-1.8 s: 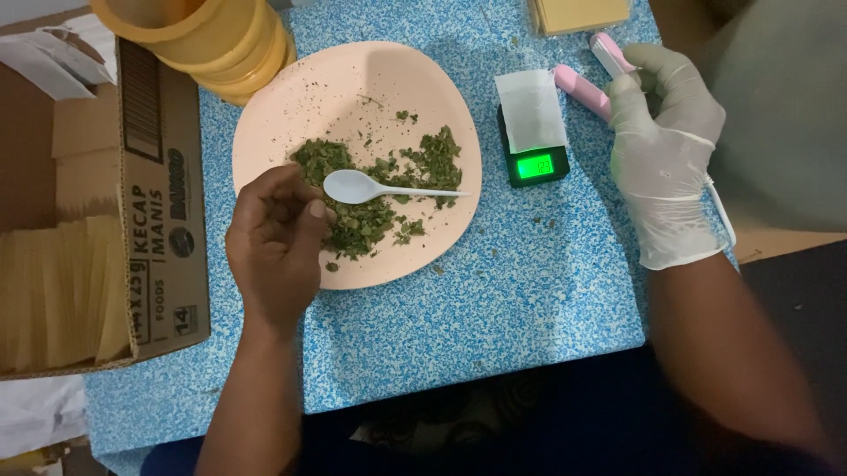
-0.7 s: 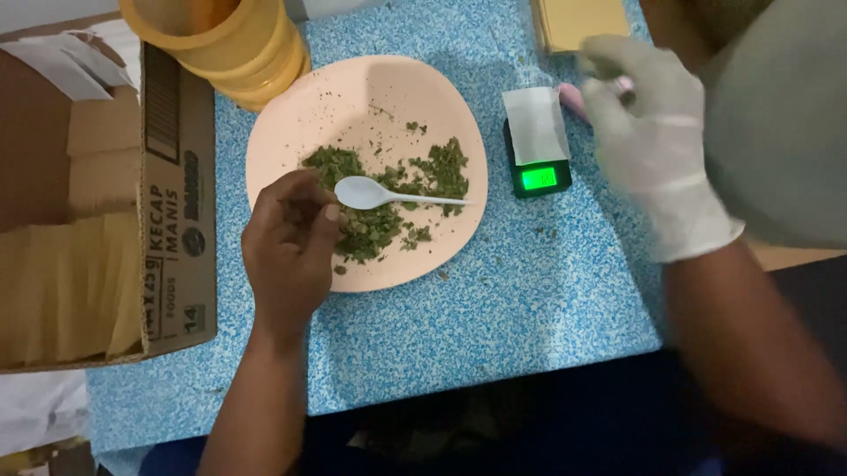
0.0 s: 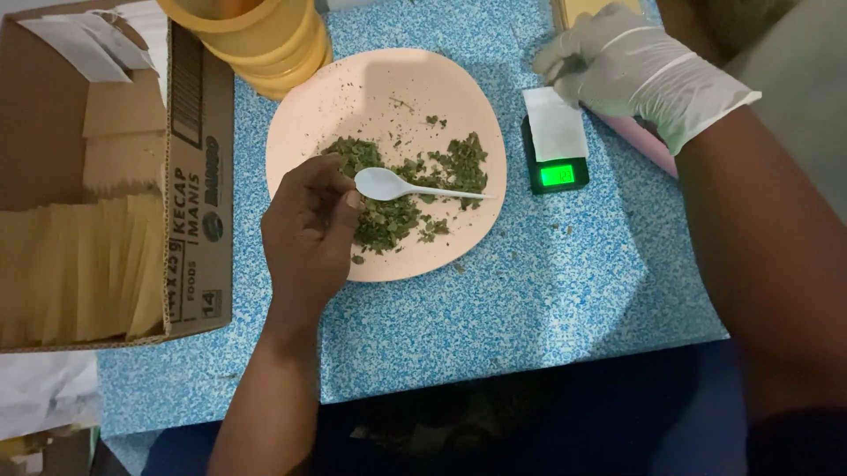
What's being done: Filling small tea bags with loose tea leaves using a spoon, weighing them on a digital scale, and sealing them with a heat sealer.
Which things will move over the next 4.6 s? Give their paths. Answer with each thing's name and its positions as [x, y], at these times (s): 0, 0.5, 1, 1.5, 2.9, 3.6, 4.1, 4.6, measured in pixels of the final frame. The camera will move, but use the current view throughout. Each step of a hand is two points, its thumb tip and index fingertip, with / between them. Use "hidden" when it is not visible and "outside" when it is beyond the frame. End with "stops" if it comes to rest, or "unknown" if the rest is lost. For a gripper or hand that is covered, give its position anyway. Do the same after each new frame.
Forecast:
white tea bag: [555, 123] [558, 121] [400, 203] [343, 187] [334, 185] stops
left hand: [352, 194]/[339, 161] [352, 195]/[339, 163] [382, 227]/[369, 163] [359, 201]/[349, 164] [360, 200]/[345, 168] stops
right hand: [567, 86]/[535, 68] [582, 69]/[536, 63] [421, 155]/[367, 132] [525, 111]/[510, 79] [569, 151]/[555, 135] [643, 139]/[596, 121] [613, 151]/[577, 141] [606, 148]/[583, 126]

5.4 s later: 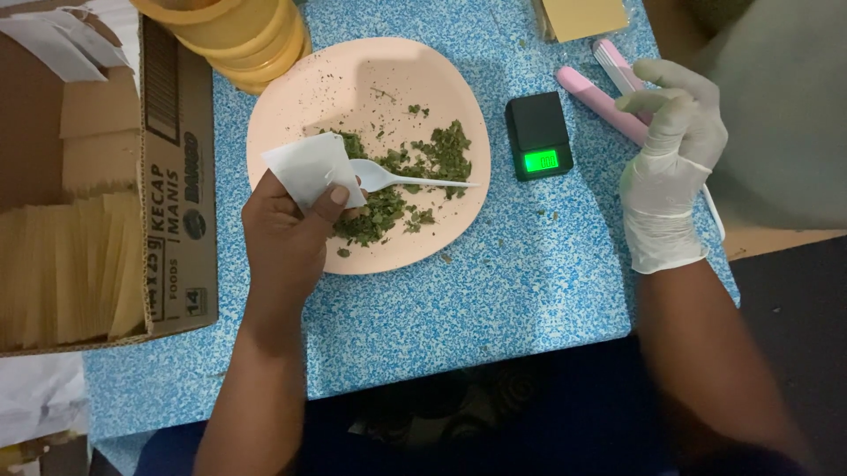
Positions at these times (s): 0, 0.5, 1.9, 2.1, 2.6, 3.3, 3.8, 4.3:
white tea bag: [314, 171] [312, 171] [466, 103] [527, 85] [537, 99] stops
left hand: [343, 190]/[325, 153] [343, 190]/[324, 156] [351, 198]/[326, 146] [352, 197]/[328, 147] [352, 198]/[332, 151] [334, 186]/[322, 159] [322, 181]/[312, 155] [321, 182]/[312, 160]
right hand: [682, 105]/[612, 120] [689, 104]/[627, 104] [494, 117]/[499, 47] [556, 91]/[569, 31] [569, 98]/[570, 55] [638, 62]/[644, 33] [655, 57]/[660, 25] [654, 57]/[662, 27]

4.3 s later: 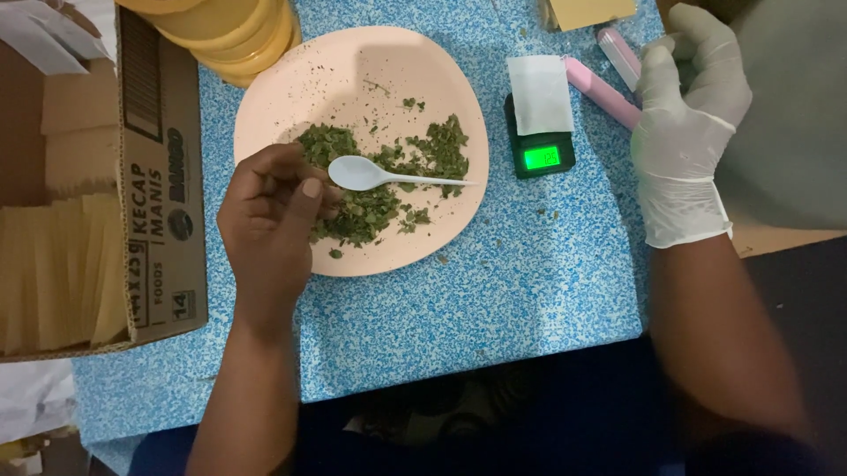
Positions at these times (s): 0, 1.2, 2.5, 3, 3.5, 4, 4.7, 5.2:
white tea bag: [541, 95] [541, 95] [541, 95] [541, 95] [541, 95] [541, 96] [519, 82] [283, 173]
left hand: [310, 181]/[301, 156] [315, 181]/[304, 156] [314, 180]/[305, 158] [314, 182]/[304, 157] [308, 183]/[297, 158] [307, 181]/[297, 154] [301, 180]/[290, 155] [287, 185]/[264, 143]
right hand: [666, 45]/[676, 12] [666, 45]/[676, 13] [665, 46]/[675, 14] [665, 46]/[677, 12] [577, 55]/[576, 16] [568, 56]/[518, 40] [555, 45]/[499, 13] [272, 143]/[214, 100]

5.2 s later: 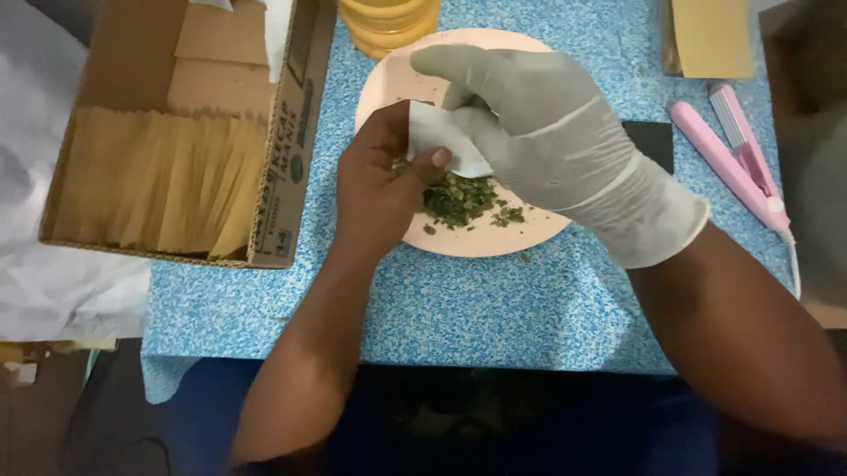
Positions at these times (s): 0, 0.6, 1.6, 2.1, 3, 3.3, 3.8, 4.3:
white tea bag: [446, 139] [406, 130] [414, 132] [414, 131] [417, 135] stops
white plastic spoon: [498, 170] [496, 170] [515, 107] [512, 122] [531, 115] [513, 135] [516, 139] [521, 139]
left hand: [444, 151]/[426, 109] [399, 124]/[400, 127] [393, 123]/[386, 154] [393, 121]/[385, 153] [394, 126]/[379, 160] [397, 126]/[381, 160] stops
right hand: [463, 108]/[424, 58] [503, 179]/[512, 158] [567, 110]/[550, 120] [529, 112]/[530, 125] [581, 102]/[551, 111] [529, 124]/[518, 120] [529, 125]/[526, 125] [536, 137]/[535, 124]

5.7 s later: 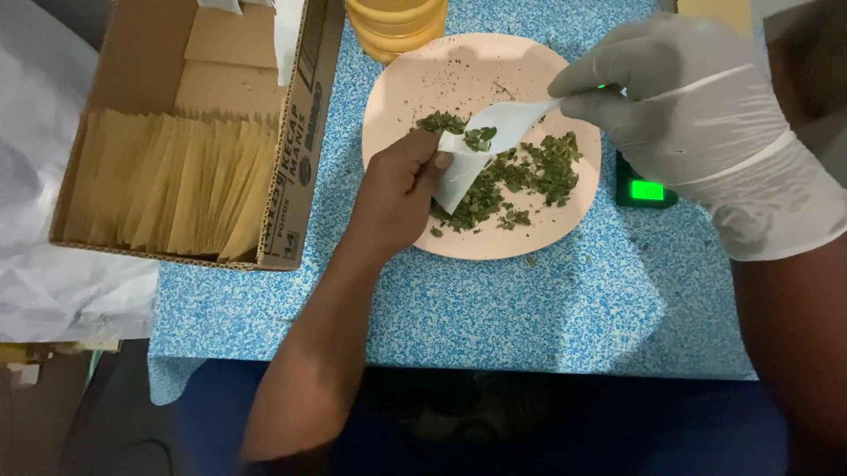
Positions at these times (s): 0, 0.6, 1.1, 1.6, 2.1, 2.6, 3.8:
white tea bag: [461, 171] [464, 178] [473, 166] [463, 159] [463, 164] [466, 151] [456, 126]
white plastic spoon: [532, 112] [530, 112] [522, 108] [506, 109] [505, 122] [525, 89] hidden
left hand: [443, 150]/[432, 176] [452, 155]/[439, 188] [463, 177]/[469, 135] [457, 193]/[457, 129] [452, 190]/[464, 121] [459, 186]/[465, 125] [459, 162]/[457, 100]
right hand: [562, 93]/[564, 87] [557, 89]/[559, 80] [575, 78]/[552, 91] [595, 61]/[540, 91] [601, 80]/[539, 109] [544, 65]/[546, 60] [486, 145]/[492, 126]

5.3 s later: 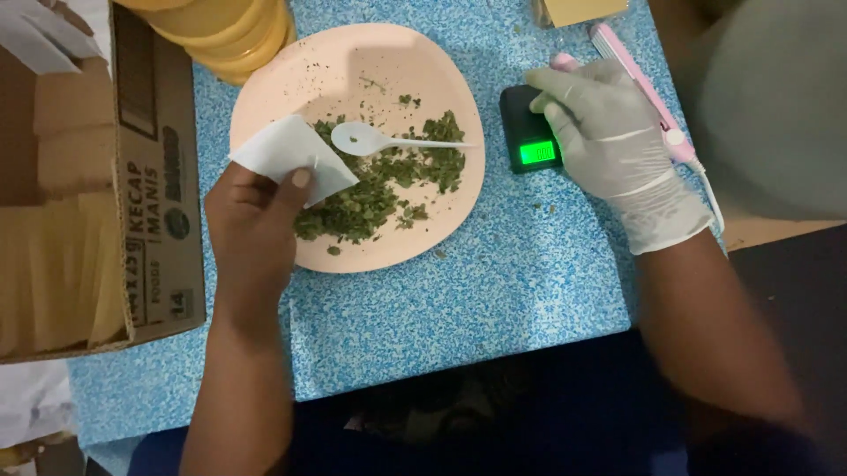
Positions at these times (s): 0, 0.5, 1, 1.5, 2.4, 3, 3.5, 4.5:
white tea bag: [295, 159] [293, 161] [292, 161] [295, 159] [291, 160] [350, 178] [386, 192] [542, 83]
left hand: [309, 172]/[295, 141] [305, 173]/[294, 141] [306, 176]/[295, 166] [307, 174]/[296, 146] [305, 174]/[291, 146] [358, 192]/[348, 163] [391, 213]/[389, 173] [377, 200]/[370, 175]
right hand: [553, 101]/[530, 73] [551, 103]/[532, 75] [550, 102]/[534, 75] [622, 68]/[610, 22] [672, 45]/outside [445, 193]/[422, 155] [423, 207]/[413, 160] [562, 99]/[591, 34]

